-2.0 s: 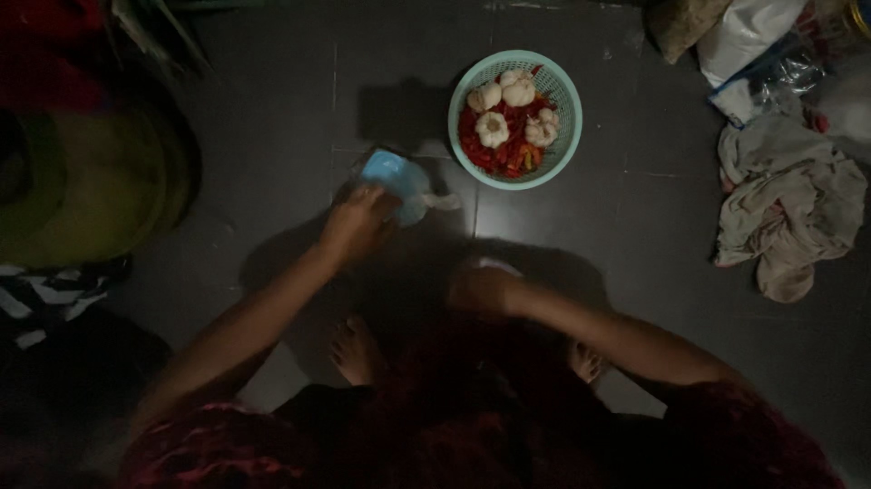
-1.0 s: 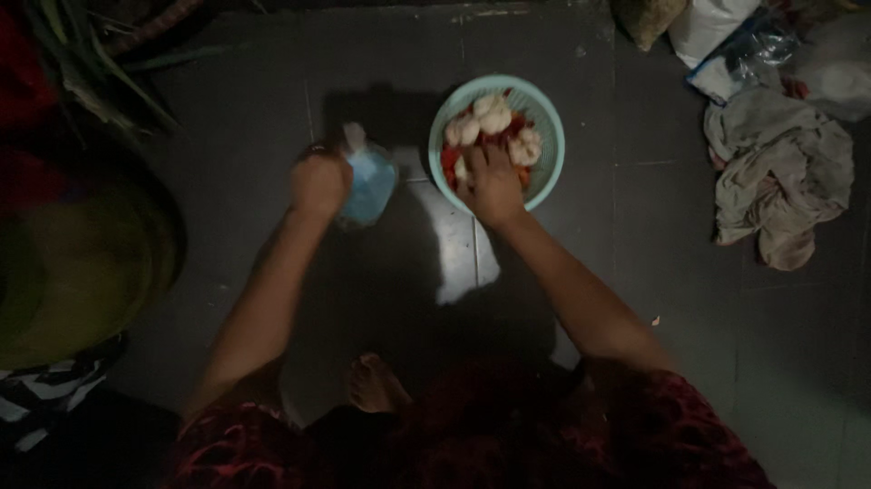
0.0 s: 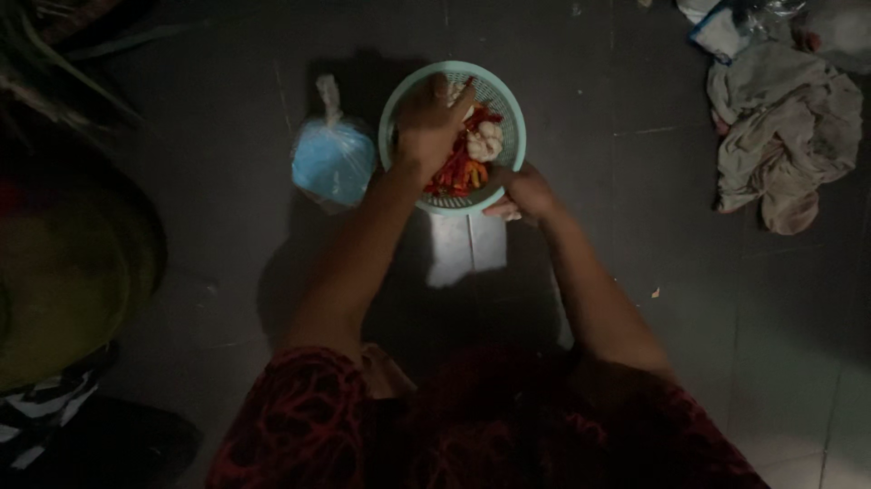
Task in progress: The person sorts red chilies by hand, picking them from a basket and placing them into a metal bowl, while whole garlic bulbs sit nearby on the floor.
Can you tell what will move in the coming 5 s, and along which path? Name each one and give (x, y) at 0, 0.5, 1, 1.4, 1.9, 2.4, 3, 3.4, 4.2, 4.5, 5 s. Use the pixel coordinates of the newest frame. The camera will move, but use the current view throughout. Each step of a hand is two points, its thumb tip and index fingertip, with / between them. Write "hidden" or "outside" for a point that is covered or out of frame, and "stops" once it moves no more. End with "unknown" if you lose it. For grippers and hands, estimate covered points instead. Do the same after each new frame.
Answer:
blue container in clear plastic bag: (332, 162) (332, 162) (332, 162) (332, 162) (332, 162) (323, 163) (306, 142) stops
mint plastic basket of chilies: (452, 137) (494, 100) (519, 120) (524, 111) (498, 107) (481, 122) stops
garlic bulb: (506, 209) (532, 190) stops
garlic bulb: (460, 98) (441, 137) (513, 214) stops
garlic bulb: (485, 141) (485, 141) (557, 136) (518, 166) (493, 207) (482, 204) stops
garlic bulb: (422, 131) (416, 137) hidden hidden hidden (480, 230) stops
left hand: (458, 121)/(469, 85) (451, 153)/(446, 122) (540, 165)/(549, 128) (511, 187)/(515, 141) (497, 224)/(488, 186) (369, 188)/(374, 174) (498, 118)/(494, 117) (501, 118)/(496, 122) (503, 123)/(493, 122) (494, 129)/(503, 115) (489, 133)/(485, 123)
right hand: (495, 168)/(489, 173) (538, 154)/(559, 111) (552, 175)/(564, 150) (550, 166)/(558, 145) (537, 150)/(531, 147) (511, 127)/(503, 105) (504, 127)/(503, 95) (511, 125)/(505, 105) (522, 114)/(517, 108) (525, 112)/(510, 108) (507, 136)/(499, 120)

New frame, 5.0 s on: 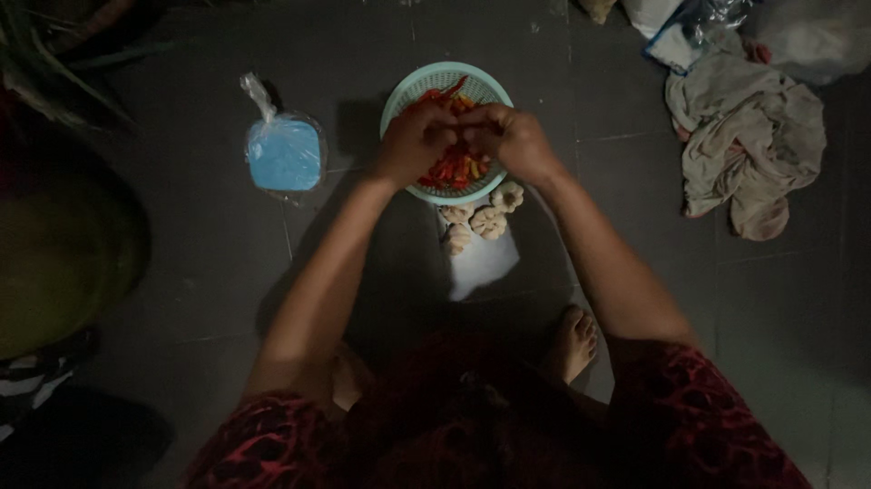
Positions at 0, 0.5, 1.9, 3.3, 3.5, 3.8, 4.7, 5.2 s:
left hand: (453, 133)/(450, 125) (446, 121)/(452, 107) (434, 80)/(434, 82) (446, 123)/(448, 75) (431, 172)/(430, 104) (365, 345)/(375, 292) outside outside
right hand: (468, 135)/(462, 121) (470, 120)/(467, 116) (455, 76)/(446, 74) (463, 124)/(462, 131) (451, 137)/(461, 136) (456, 144)/(474, 148) (319, 170)/(313, 180) (124, 233)/(116, 215)

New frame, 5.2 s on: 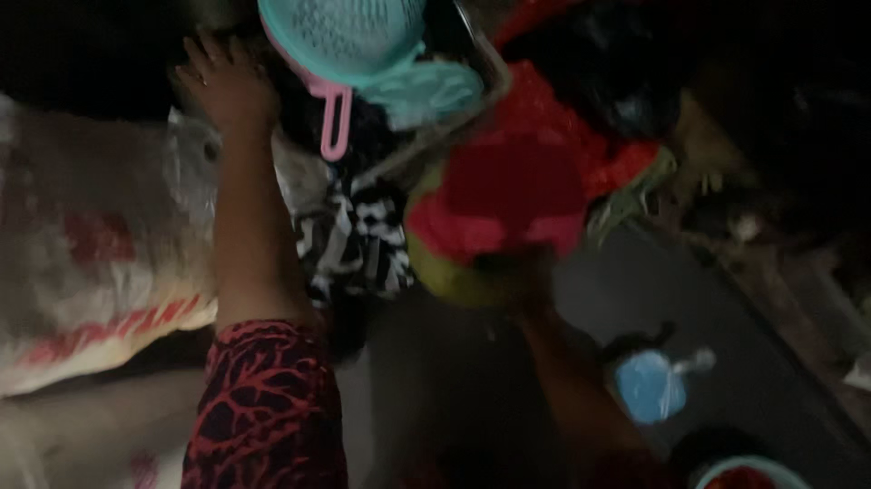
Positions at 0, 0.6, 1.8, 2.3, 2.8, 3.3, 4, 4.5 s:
mint plastic basket of chilies: (751, 478) (751, 478) (751, 478) (751, 478) (751, 478) outside outside outside
metal bowl: hidden hidden hidden outside (777, 476) (762, 453) (690, 479) outside
left hand: (255, 53)/(226, 24) (340, 21)/(330, 7) (379, 281)/(396, 250) outside outside outside (614, 475)/(638, 484) outside
right hand: (498, 283)/(501, 264) (492, 279)/(493, 263) (506, 351)/(500, 335) outside outside outside outside outside

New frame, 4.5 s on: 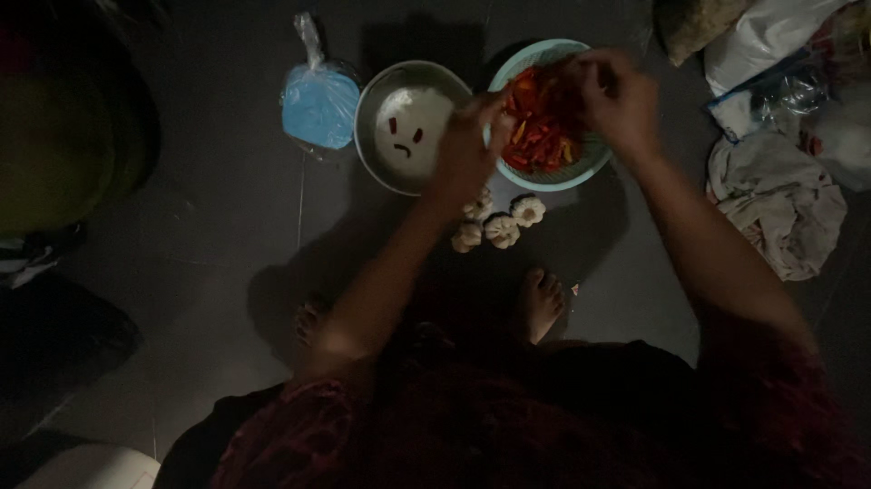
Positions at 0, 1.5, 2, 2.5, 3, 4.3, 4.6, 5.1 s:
left hand: (504, 120)/(502, 90) (416, 138)/(411, 137) (410, 147)/(400, 155) (407, 151)/(405, 154) (464, 204)/(450, 203) (461, 182)/(458, 154) (504, 171)/(511, 153) (535, 138)/(528, 122)
right hand: (579, 75)/(576, 62) (444, 116)/(434, 105) (434, 122)/(428, 111) (427, 140)/(419, 133) (437, 123)/(434, 115) (536, 130)/(542, 118) (546, 124)/(545, 112) (541, 143)/(537, 130)

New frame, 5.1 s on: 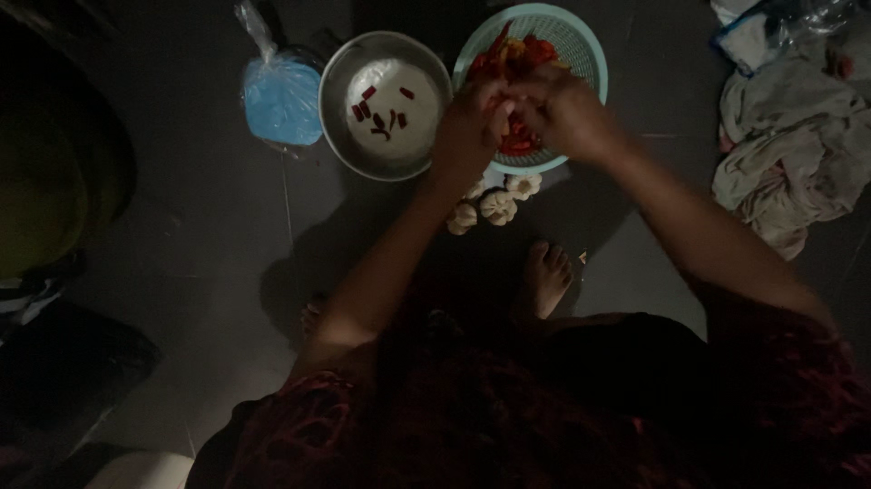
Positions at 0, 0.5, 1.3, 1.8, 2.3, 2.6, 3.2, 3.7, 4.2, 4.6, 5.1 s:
red chili: hidden hidden hidden (500, 99) (485, 103) (472, 96) (390, 103) (389, 103) hidden hidden hidden
left hand: (509, 104)/(500, 86) (475, 97)/(485, 87) (467, 114)/(462, 99) (481, 98)/(481, 106) (473, 92)/(477, 101) (455, 96)/(457, 96) (390, 118)/(390, 111) (382, 124)/(385, 114) (365, 104)/(371, 109) (392, 127)/(393, 118) (495, 161)/(488, 142)
right hand: (517, 107)/(512, 93) (526, 92)/(522, 97) (478, 125)/(485, 107) (495, 111)/(496, 91) (501, 110)/(491, 101) (484, 108)/(473, 91) (412, 83)/(402, 86) (406, 93)/(385, 71) (380, 105)/(379, 104) (477, 68)/(477, 64) (505, 96)/(504, 88)

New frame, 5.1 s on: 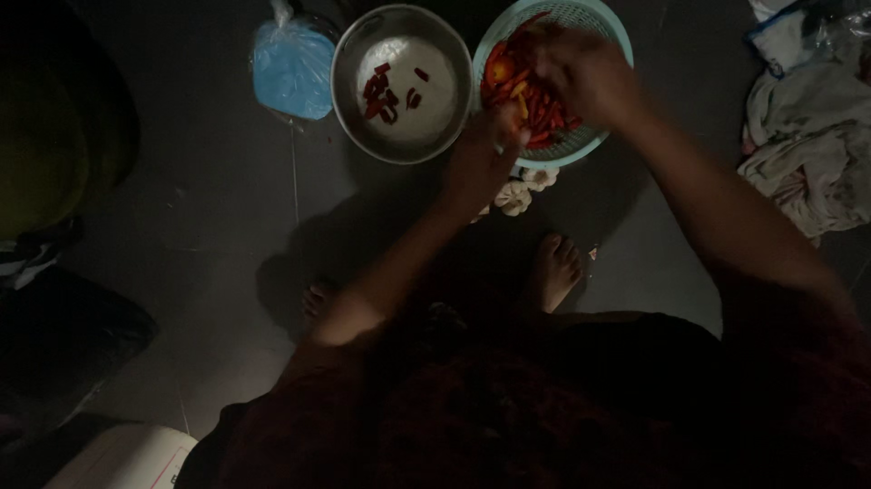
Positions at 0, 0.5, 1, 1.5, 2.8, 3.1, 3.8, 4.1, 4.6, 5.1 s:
left hand: (525, 143)/(517, 122) (520, 127)/(517, 123) (503, 124)/(505, 116) (450, 120)/(455, 112) (521, 84)/(522, 63) (497, 90)/(491, 69) (519, 77)/(519, 74) (509, 73)/(513, 79) (462, 91)/(463, 78) (537, 89)/(537, 81)
right hand: (539, 73)/(539, 64) (546, 124)/(546, 123) (534, 115)/(526, 105) (555, 105)/(543, 94) (568, 81)/(558, 60) (549, 85)/(544, 62) (533, 87)/(538, 92) (533, 88)/(531, 90) (512, 124)/(521, 107) (553, 97)/(557, 72)

